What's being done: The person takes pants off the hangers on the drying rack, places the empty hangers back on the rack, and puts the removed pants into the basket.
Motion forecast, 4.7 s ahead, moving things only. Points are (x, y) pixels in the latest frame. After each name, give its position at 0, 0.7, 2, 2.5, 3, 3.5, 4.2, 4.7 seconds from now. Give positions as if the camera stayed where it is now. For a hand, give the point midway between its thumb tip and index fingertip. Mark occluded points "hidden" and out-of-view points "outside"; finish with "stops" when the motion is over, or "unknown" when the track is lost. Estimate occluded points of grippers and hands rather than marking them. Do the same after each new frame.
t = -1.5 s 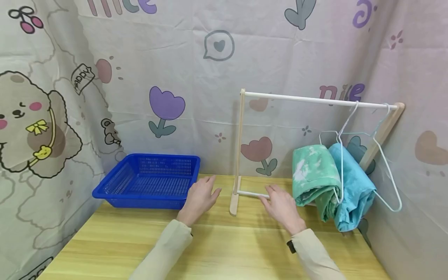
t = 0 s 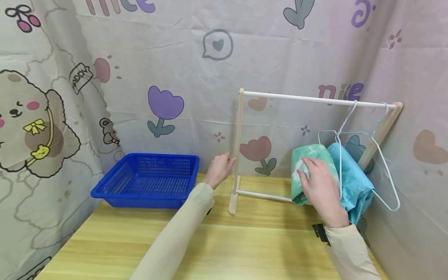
green tie-dye pants: (312, 165) (309, 174) (293, 168) (288, 167) (284, 177) (275, 176) (273, 175) (272, 165)
white wire hanger: (339, 140) (337, 140) (317, 132) (315, 132) (305, 140) (296, 142) (303, 151) (306, 161)
left hand: (229, 161) (233, 161) (233, 162) (233, 165) (251, 180) (262, 177) (257, 166) (259, 152)
right hand: (298, 165) (330, 157) (320, 145) (318, 147) (306, 155) (296, 158) (305, 168) (304, 171)

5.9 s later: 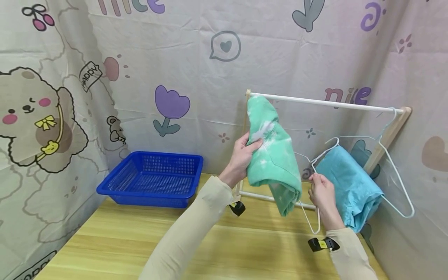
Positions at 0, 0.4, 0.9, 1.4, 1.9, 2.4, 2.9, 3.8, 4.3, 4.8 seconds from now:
green tie-dye pants: (272, 152) (258, 162) (241, 168) (217, 173) (201, 161) (191, 141) (174, 147) (168, 164) (166, 170) (161, 175)
white wire hanger: (312, 166) (311, 165) (310, 164) (304, 166) (304, 167) (303, 166) (301, 167) (300, 168) (298, 171) (299, 174)
left hand: (260, 134) (246, 143) (230, 149) (205, 155) (189, 140) (180, 120) (156, 122) (140, 139) (131, 150) (125, 163)
right hand: (309, 177) (308, 175) (307, 174) (302, 177) (302, 177) (301, 177) (298, 177) (297, 180) (297, 184) (297, 186)

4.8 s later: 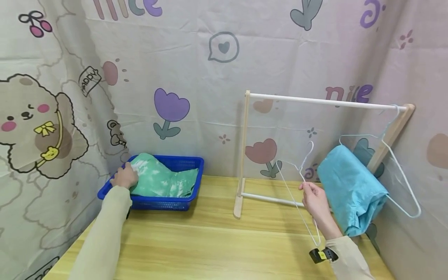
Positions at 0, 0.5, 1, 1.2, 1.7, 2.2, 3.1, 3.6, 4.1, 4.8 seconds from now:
white wire hanger: (300, 174) (297, 174) (297, 174) (298, 175) (300, 173) (303, 170) (306, 165) (305, 163) stops
left hand: (125, 167) (139, 192) (140, 195) (142, 193) (152, 185) (170, 183) (210, 173) (224, 167) (233, 159) (241, 154)
right hand: (299, 187) (295, 187) (296, 186) (296, 187) (297, 185) (301, 183) (305, 178) (303, 176) (302, 174) (302, 172)

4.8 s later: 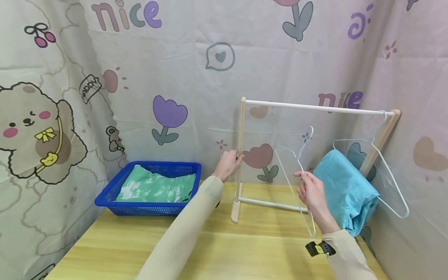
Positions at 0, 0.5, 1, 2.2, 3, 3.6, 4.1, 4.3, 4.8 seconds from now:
white wire hanger: (298, 163) (300, 158) (305, 149) (296, 140) stops
right hand: (297, 174) (298, 169) (302, 158) (291, 143) (288, 149) (308, 160) (358, 162) (381, 166) unknown

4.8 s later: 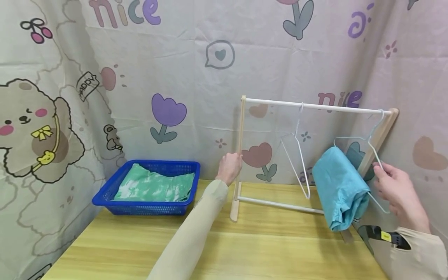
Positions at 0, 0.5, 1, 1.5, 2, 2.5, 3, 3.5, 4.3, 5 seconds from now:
turquoise pants: (346, 183) (342, 181) (335, 179) (322, 184) (308, 186) (294, 191) (289, 192) (285, 191) (277, 179) (276, 166)
light blue wire hanger: (371, 143) (370, 141) (364, 138) (347, 144) (331, 146) (317, 149) (308, 149) (312, 151) (313, 158) (300, 169)
left hand: (236, 159) (236, 159) (237, 159) (236, 159) (238, 167) (263, 187) (271, 193) (268, 193) (260, 167) (263, 145)

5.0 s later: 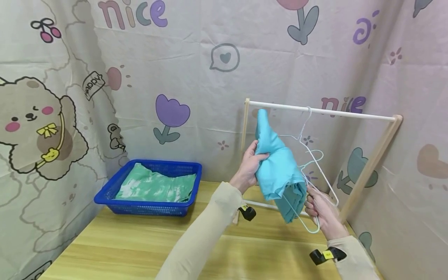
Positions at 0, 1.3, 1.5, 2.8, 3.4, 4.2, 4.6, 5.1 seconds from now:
turquoise pants: (279, 169) (259, 170) (251, 172) (214, 172) (201, 154) (205, 149) (183, 150) (167, 164)
light blue wire hanger: (302, 173) (318, 174) (328, 171) (333, 156) (331, 160) (330, 161) stops
left hand: (266, 148) (248, 143) (241, 146) (201, 149) (188, 131) (193, 126) (167, 125) (135, 138)
right hand: (304, 190) (318, 193) (327, 191) (336, 176) (334, 179) (332, 180) (333, 182) (334, 184)

